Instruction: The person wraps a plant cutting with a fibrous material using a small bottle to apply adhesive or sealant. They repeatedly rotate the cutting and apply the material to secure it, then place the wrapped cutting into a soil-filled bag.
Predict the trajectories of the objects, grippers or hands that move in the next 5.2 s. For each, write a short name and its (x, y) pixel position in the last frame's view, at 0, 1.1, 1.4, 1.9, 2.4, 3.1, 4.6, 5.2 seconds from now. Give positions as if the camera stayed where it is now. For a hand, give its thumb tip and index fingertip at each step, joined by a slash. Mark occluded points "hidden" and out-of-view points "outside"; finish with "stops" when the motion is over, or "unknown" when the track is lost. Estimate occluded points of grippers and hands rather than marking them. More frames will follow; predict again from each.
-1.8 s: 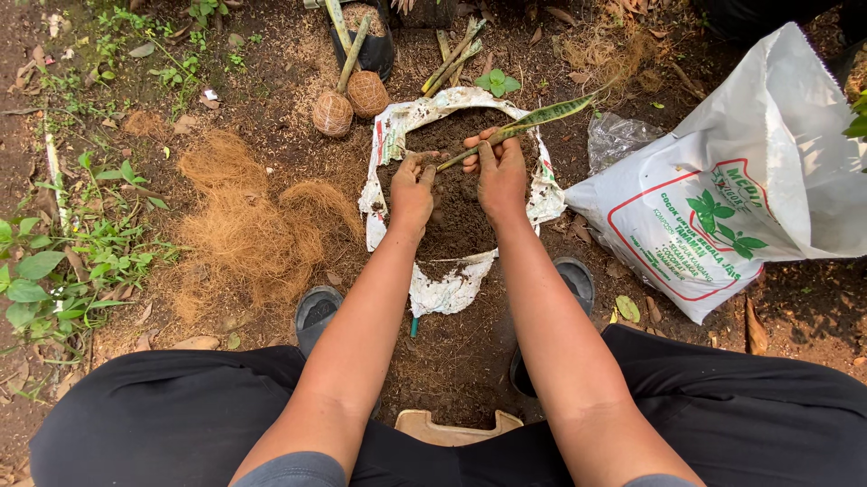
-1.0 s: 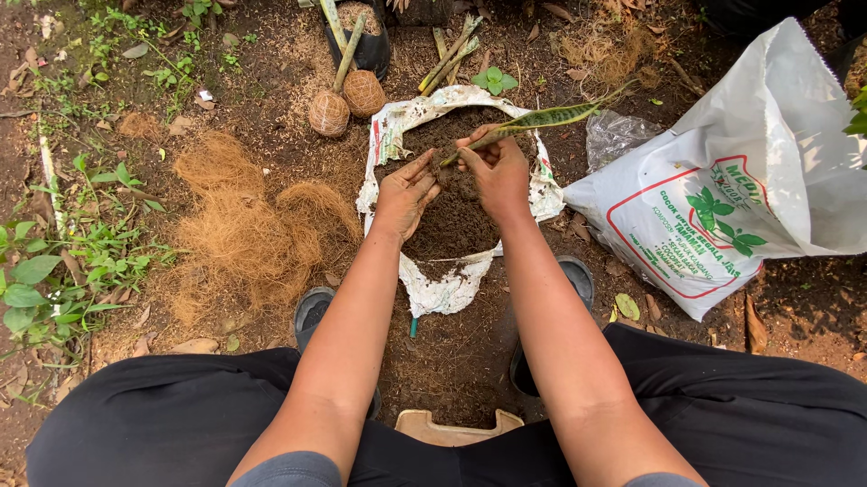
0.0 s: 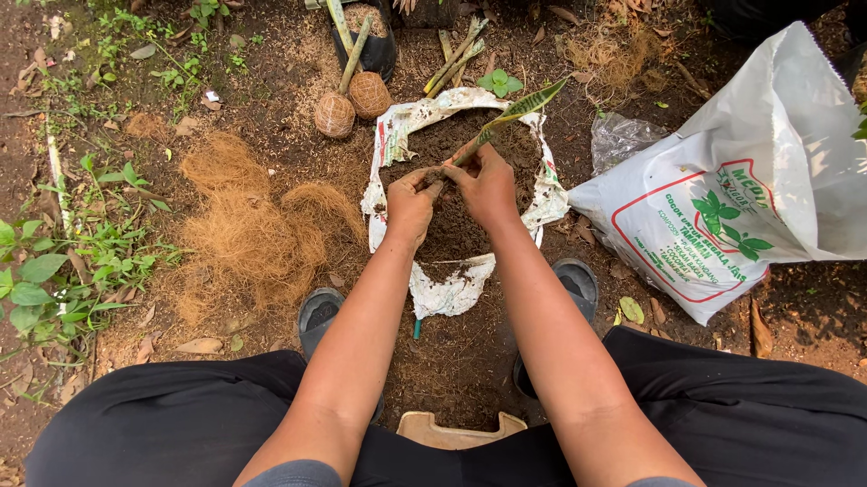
snake plant cutting with soil-packed base: (493, 130) (519, 128) (519, 129) (497, 122) (492, 124) (484, 130) (492, 139) (481, 137)
left hand: (442, 181)/(445, 167) (443, 169)/(451, 200) (435, 176)/(454, 212) (462, 202)/(470, 195) (438, 180)/(452, 182) (436, 177)/(445, 180) (422, 182)/(437, 191) (427, 194)/(438, 213)
right hand: (447, 170)/(458, 162) (466, 158)/(476, 150) (464, 156)/(476, 148) (459, 179)/(464, 169) (456, 176)/(459, 163) (446, 183)/(441, 169) (448, 175)/(444, 181) (436, 183)/(442, 193)

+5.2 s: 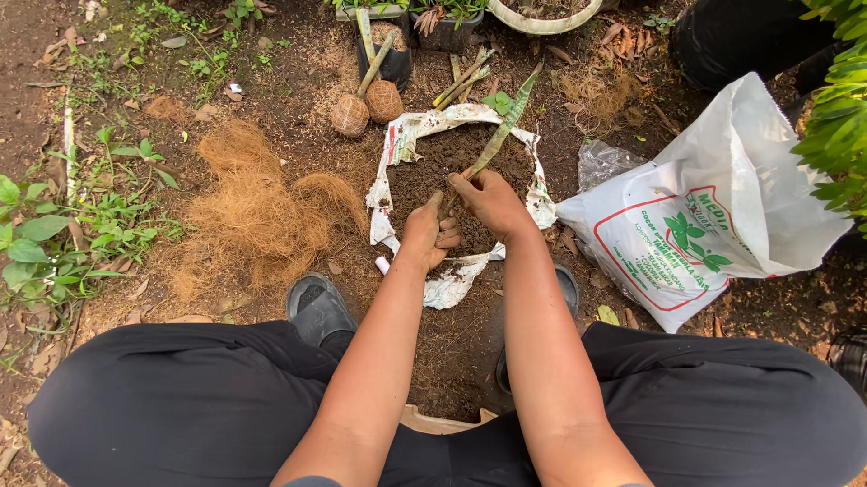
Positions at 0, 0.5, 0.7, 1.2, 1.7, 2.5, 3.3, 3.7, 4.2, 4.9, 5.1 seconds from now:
snake plant cutting with soil-packed base: (493, 145) (483, 144) (471, 142) (473, 145) (462, 138) (477, 155) (477, 149) (476, 149) (452, 150) (434, 164) (421, 179)
left hand: (437, 193)/(446, 211) (425, 191)/(438, 201) (437, 193)/(446, 206) (412, 181)/(438, 193) (419, 189)/(435, 209) (413, 189)/(429, 211) (430, 201)/(443, 209) (422, 190)/(438, 200) (432, 199)/(437, 217) (434, 223)/(435, 216) (427, 232)/(430, 223)
right hand: (452, 179)/(454, 189) (451, 183)/(451, 190) (445, 186)/(445, 191) (445, 185)/(441, 184) (439, 186)/(440, 192) (443, 187)/(441, 184) (445, 181)/(444, 196) (445, 187)/(444, 188) (437, 193)/(433, 191) (459, 188)/(459, 191) (456, 220)/(458, 216)

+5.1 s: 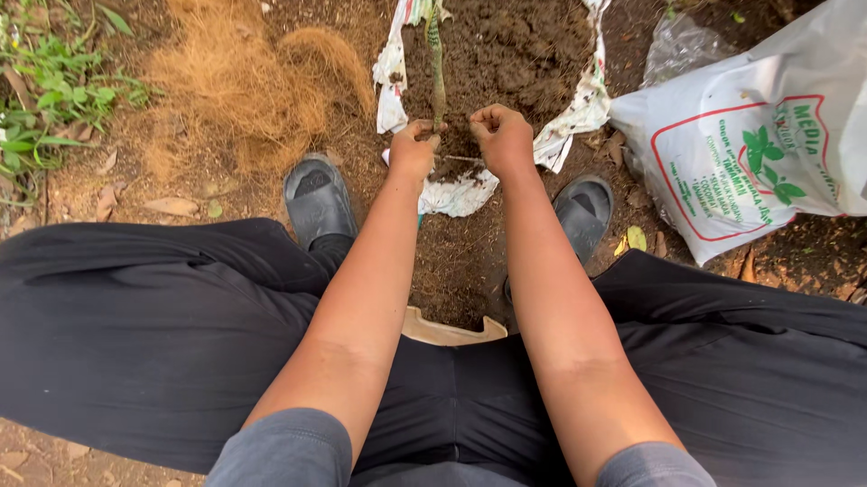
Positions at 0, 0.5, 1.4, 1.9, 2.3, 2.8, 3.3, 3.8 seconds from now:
snake plant cutting with soil-packed base: (438, 70) (421, 99) outside outside outside outside outside outside
left hand: (439, 138)/(444, 128) (432, 153)/(435, 142) (440, 57)/(462, 52) (464, 58)/(467, 45) (459, 58)/(463, 44) (446, 50)/(462, 33) (471, 59)/(467, 51) (493, 95)/(496, 58)
right hand: (475, 127)/(478, 122) (454, 173)/(449, 164) (480, 68)/(476, 45) (481, 65)/(479, 58) (477, 66)/(477, 56) (479, 56)/(483, 53) (505, 19)/(502, 2) (498, 21)/(494, 6)

